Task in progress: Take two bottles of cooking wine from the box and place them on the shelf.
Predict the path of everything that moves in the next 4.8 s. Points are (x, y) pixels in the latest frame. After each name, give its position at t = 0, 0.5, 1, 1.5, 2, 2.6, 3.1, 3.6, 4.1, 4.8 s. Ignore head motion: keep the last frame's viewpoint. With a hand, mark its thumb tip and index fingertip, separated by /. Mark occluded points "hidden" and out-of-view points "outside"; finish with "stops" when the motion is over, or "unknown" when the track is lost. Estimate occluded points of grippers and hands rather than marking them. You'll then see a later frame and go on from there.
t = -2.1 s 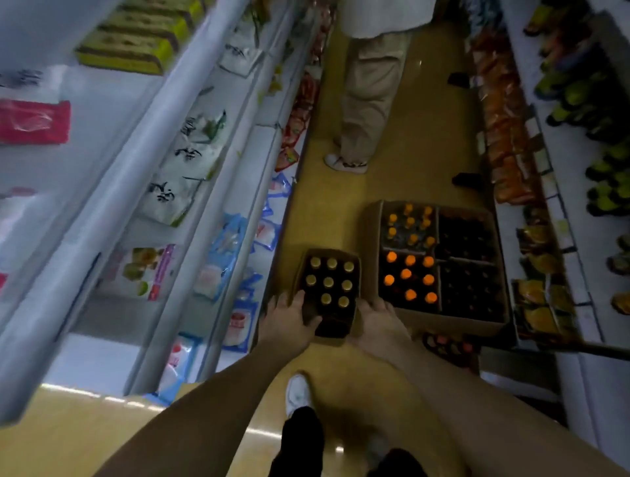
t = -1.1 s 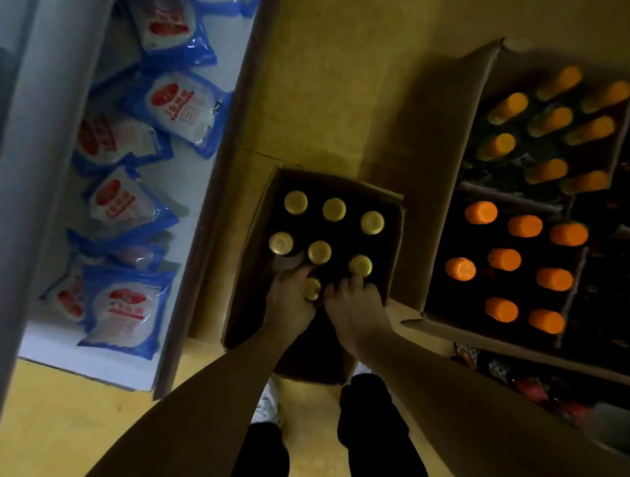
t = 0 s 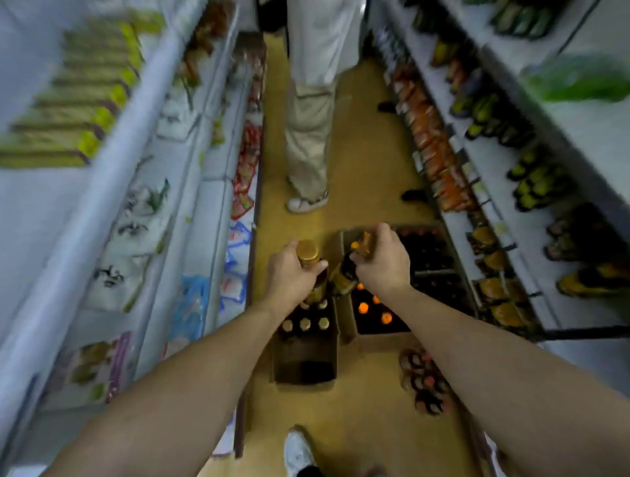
gold-capped dark bottle with yellow label: (312, 275) outside hidden hidden hidden hidden hidden hidden hidden hidden
gold-capped dark bottle with yellow label: (351, 266) outside hidden hidden hidden hidden hidden hidden hidden hidden

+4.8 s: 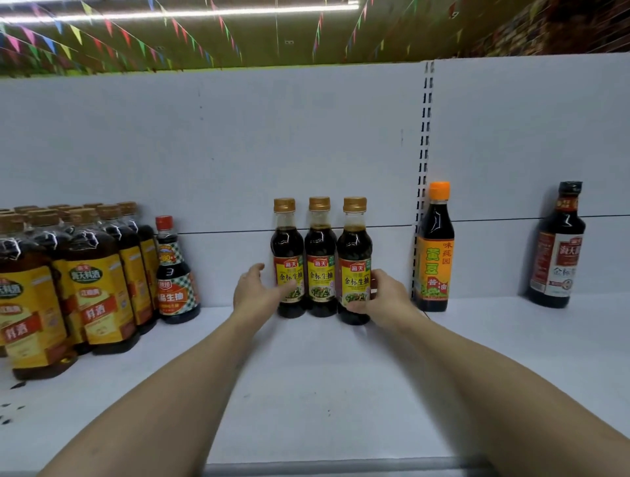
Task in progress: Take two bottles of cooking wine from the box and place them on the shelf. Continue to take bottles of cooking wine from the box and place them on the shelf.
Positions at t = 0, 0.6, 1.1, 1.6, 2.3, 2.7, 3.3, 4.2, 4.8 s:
left hand: (295, 280)/(263, 263) (299, 288)/(275, 269) (299, 288)/(266, 259) (268, 312)/(229, 274) unknown
right hand: (345, 305)/(361, 279) (347, 300)/(362, 280) (340, 306)/(373, 277) (319, 327)/(344, 275) unknown

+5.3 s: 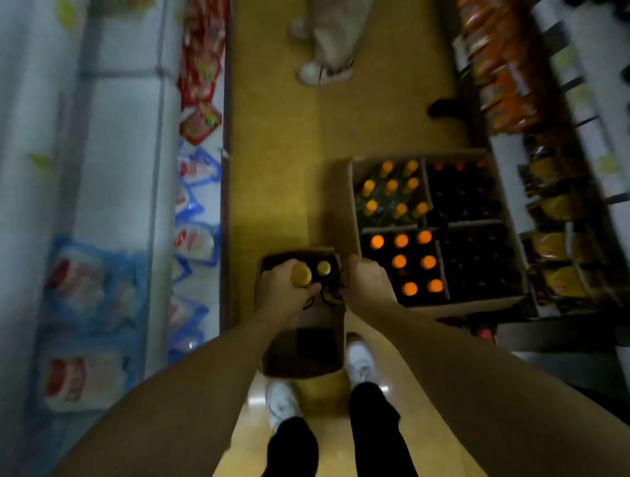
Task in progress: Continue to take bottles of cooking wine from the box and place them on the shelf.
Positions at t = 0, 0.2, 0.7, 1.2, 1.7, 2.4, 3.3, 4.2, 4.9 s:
gold-capped dark bottle with yellow label: (303, 285) (326, 244) hidden hidden hidden hidden hidden hidden hidden
gold-capped dark bottle with yellow label: (343, 283) (390, 244) hidden hidden hidden hidden hidden hidden hidden
left hand: (322, 285)/(306, 273) (365, 237)/(334, 215) unknown
right hand: (349, 282)/(350, 273) (399, 247)/(412, 234) unknown

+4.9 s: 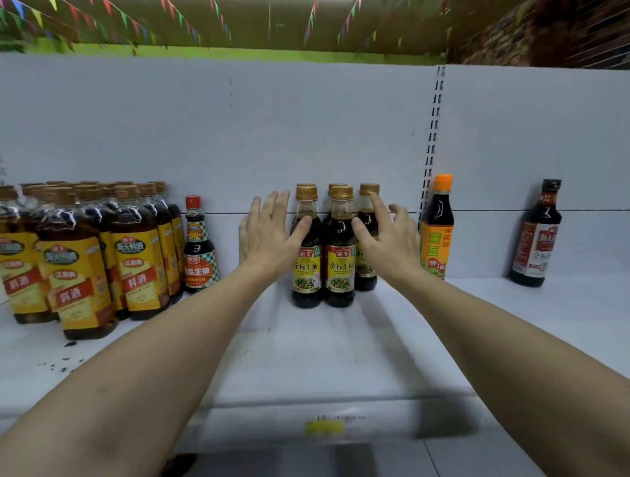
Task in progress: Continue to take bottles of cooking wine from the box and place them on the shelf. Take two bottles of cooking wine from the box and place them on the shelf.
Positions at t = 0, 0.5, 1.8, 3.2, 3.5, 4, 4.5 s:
left hand: (306, 214)/(282, 188) (236, 328)/(202, 273) unknown
right hand: (356, 218)/(374, 193) (288, 317)/(299, 255) unknown

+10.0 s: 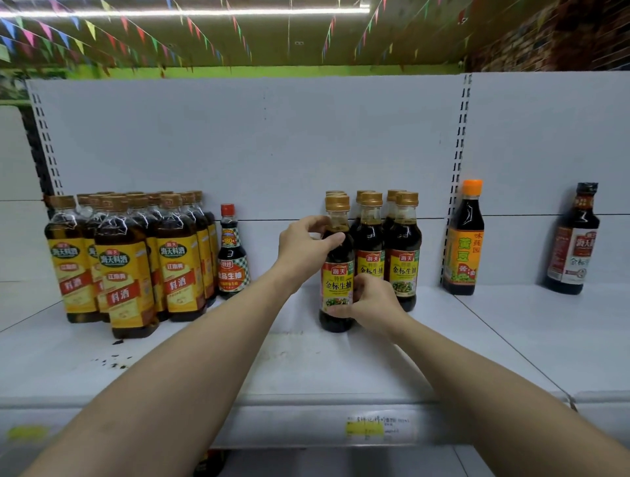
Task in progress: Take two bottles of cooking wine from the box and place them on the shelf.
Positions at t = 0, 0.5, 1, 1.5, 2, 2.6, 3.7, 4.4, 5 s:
left hand: (340, 230)/(329, 217) (338, 232)/(328, 219) (295, 298)/(268, 274) outside unknown
right hand: (325, 310)/(341, 288) (324, 311)/(342, 291) (343, 321)/(365, 295) outside/(109, 391) unknown

